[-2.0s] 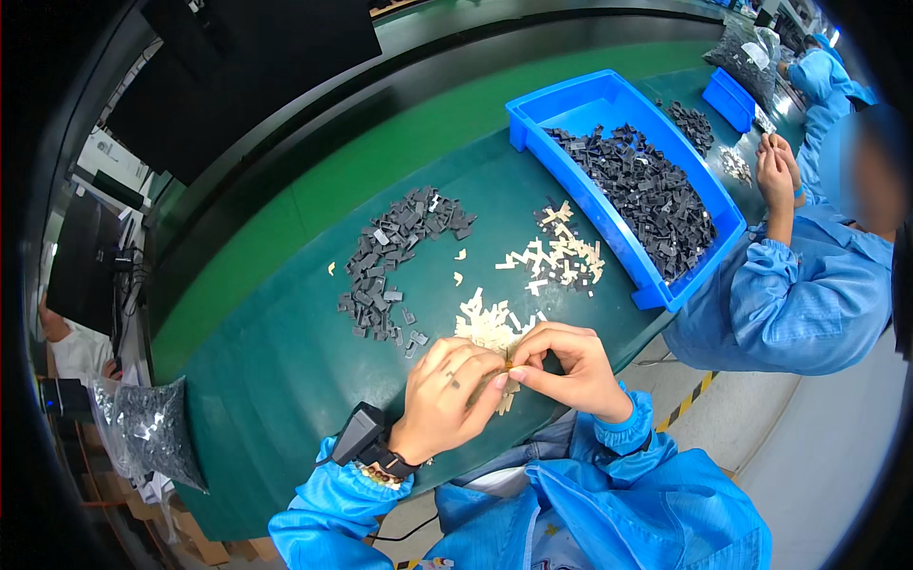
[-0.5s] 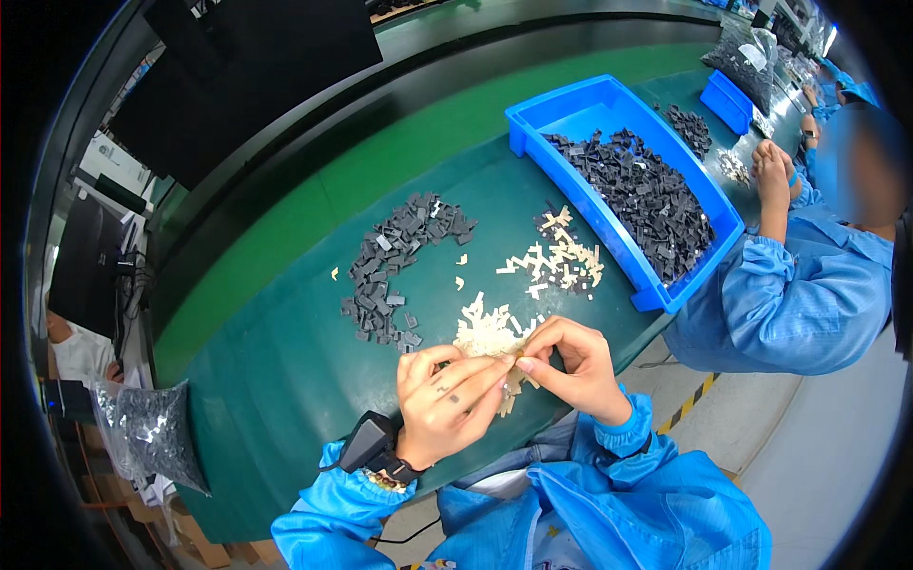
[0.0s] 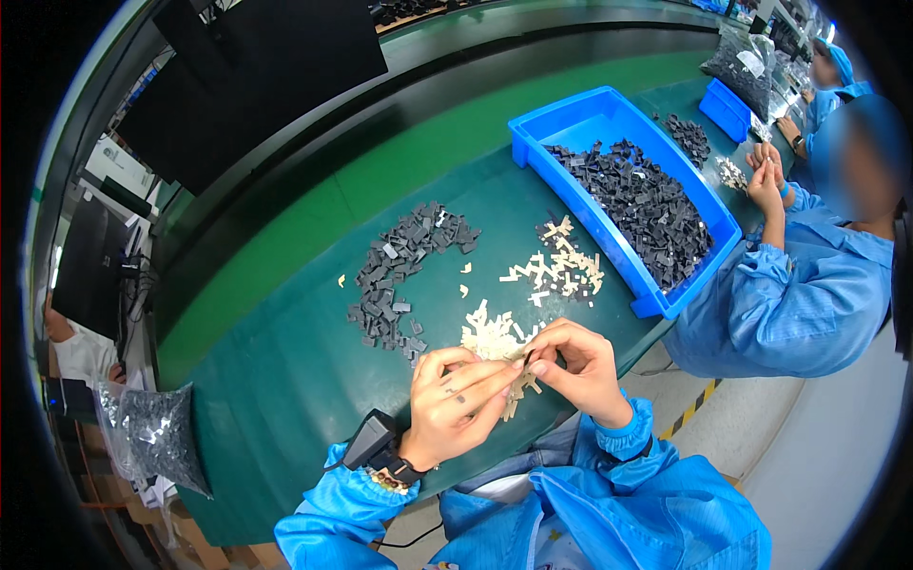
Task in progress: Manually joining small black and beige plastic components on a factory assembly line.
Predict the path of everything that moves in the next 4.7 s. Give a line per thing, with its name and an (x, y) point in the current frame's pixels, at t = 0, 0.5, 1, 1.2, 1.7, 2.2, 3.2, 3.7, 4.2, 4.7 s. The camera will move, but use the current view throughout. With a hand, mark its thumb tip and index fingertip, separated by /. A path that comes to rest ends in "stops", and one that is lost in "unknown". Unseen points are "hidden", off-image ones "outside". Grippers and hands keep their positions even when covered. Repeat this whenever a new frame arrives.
small beige-backed black strip: (526, 361) (536, 345) (529, 343) (530, 341) (520, 354) (514, 364) (511, 368) (520, 379) (525, 387) (517, 390)
small black plastic plate: hidden hidden (472, 333) (497, 352) (501, 370) (502, 375) (501, 377) (510, 386) (510, 397) (508, 395)
left hand: (501, 387)/(519, 367) (416, 313)/(414, 298) (460, 337)/(462, 325) (491, 357)/(503, 343) (487, 373)/(491, 361) (484, 374)/(491, 369) (489, 381)/(493, 370) (499, 394)/(497, 384) (502, 406)/(497, 388) (505, 404)/(485, 390)
right hand: (530, 366)/(531, 347) (541, 350)/(543, 339) (535, 349)/(534, 341) (535, 348)/(532, 340) (522, 363)/(520, 361) (516, 374)/(518, 368) (513, 378)/(520, 373) (521, 390)/(527, 381) (528, 398)/(533, 378) (522, 397)/(521, 382)

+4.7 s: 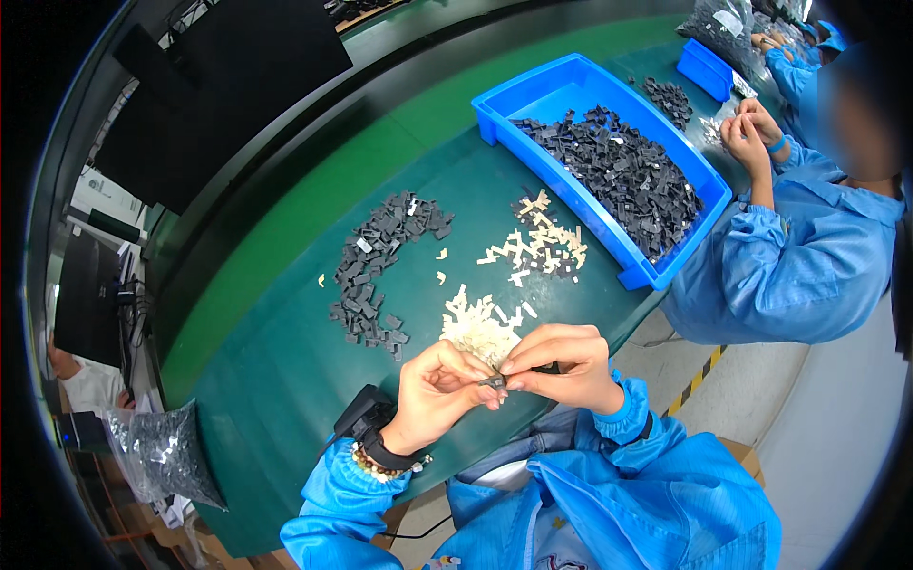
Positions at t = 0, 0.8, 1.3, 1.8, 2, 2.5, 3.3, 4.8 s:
small beige-backed black strip: hidden hidden hidden hidden hidden (503, 327) (484, 340) (489, 356)
left hand: (491, 391)/(469, 379) (501, 384)/(485, 363) (506, 385)/(491, 370) (509, 388)/(495, 372) (509, 387)/(496, 371) (488, 358)/(471, 320) (478, 349)/(477, 337) (476, 364)/(473, 356)
right hand: (509, 382)/(506, 367) (604, 295)/(611, 270) (543, 282)/(543, 266) (531, 277)/(533, 271) (532, 277)/(535, 272) (512, 324)/(511, 315) (496, 343)/(499, 332) (496, 361)/(493, 351)

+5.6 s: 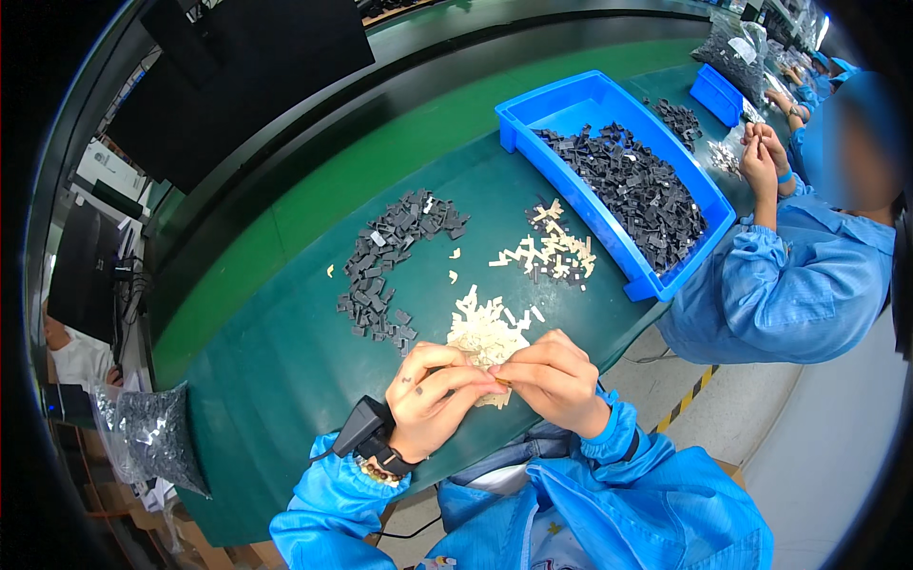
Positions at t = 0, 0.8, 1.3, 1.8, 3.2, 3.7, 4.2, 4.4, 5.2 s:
small beige-backed black strip: (501, 382) (517, 342) (501, 370) (515, 340) (500, 334) (499, 347) stops
left hand: (490, 384)/(490, 376) (484, 367)/(478, 358) (493, 374)/(490, 364) (479, 383)/(480, 375) (465, 350)/(473, 338) (460, 365)/(459, 362) (458, 374)/(455, 376) (458, 375)/(457, 374) (463, 379)/(470, 365)
right hand: (502, 379)/(498, 367) (523, 346)/(522, 341) (505, 370)/(502, 361) (521, 344)/(521, 343) (503, 347)/(499, 337) (500, 353)/(499, 357) stops

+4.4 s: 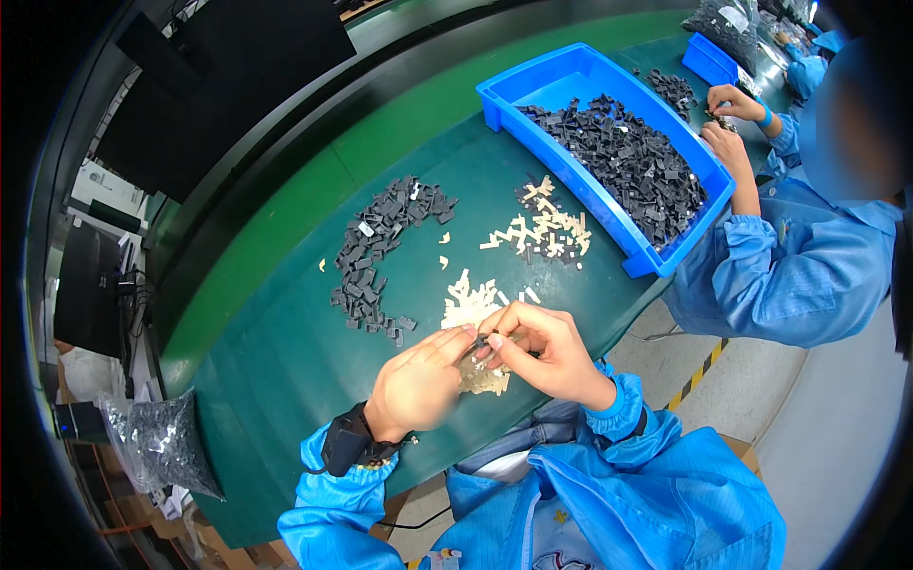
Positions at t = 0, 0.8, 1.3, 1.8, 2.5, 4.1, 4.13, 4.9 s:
small beige-backed black strip: (489, 335) (492, 337) (494, 349) (496, 356) hidden hidden hidden hidden
small black plastic plate: (479, 342) (482, 344) (488, 353) (487, 362) (480, 347) hidden hidden hidden
left hand: (454, 363)/(452, 362) (460, 367)/(465, 352) (462, 378)/(476, 352) (471, 371)/(468, 360) (465, 358)/(436, 333) outside outside outside
right hand: (495, 340)/(496, 346) (493, 343)/(497, 346) (497, 360)/(497, 362) (502, 367)/(503, 360) (489, 358)/(484, 339) (555, 265)/(562, 249) (552, 263)/(561, 246) (549, 247)/(557, 242)

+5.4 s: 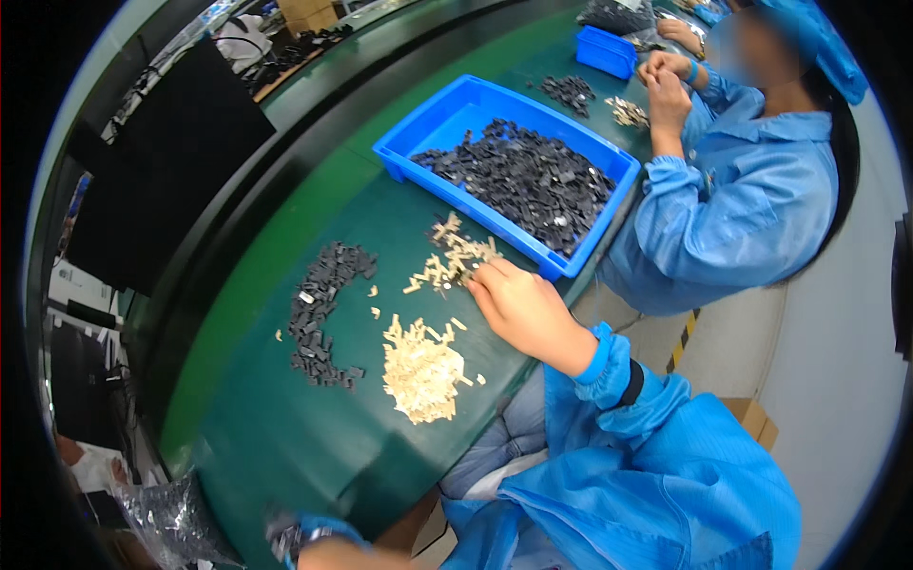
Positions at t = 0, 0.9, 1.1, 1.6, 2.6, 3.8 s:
small beige-backed black strip: hidden (476, 279) (466, 285) (474, 277) (457, 388) (446, 381)
left hand: outside (418, 286)/(411, 277) (411, 293)/(403, 286) (428, 303)/(427, 296) (456, 398)/(449, 387) (430, 403)/(436, 396)
right hand: (472, 286)/(479, 287) (481, 288)/(486, 288) (474, 293)/(480, 293) (477, 287)/(480, 263) (468, 391)/(466, 386) (460, 376)/(451, 373)

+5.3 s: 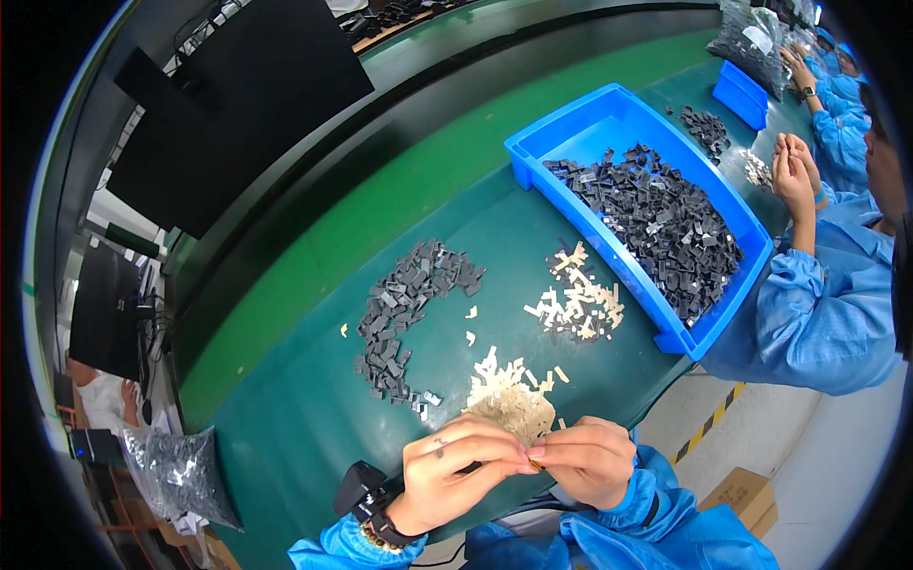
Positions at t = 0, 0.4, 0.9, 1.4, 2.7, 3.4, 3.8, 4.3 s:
small beige-backed black strip: (532, 460) (521, 441) (564, 386) (560, 388) (516, 410) stops
left hand: (527, 461)/(521, 453) (519, 441)/(508, 432) (508, 428)/(507, 420) (430, 376)/(424, 362) (490, 422)/(494, 413) (482, 416)/(492, 412) (483, 415)/(493, 413) (496, 417)/(498, 406)
right hand: (531, 452)/(535, 449) (525, 437)/(527, 429) (562, 392)/(570, 391) (557, 392)/(564, 388) (519, 418)/(519, 417) stops

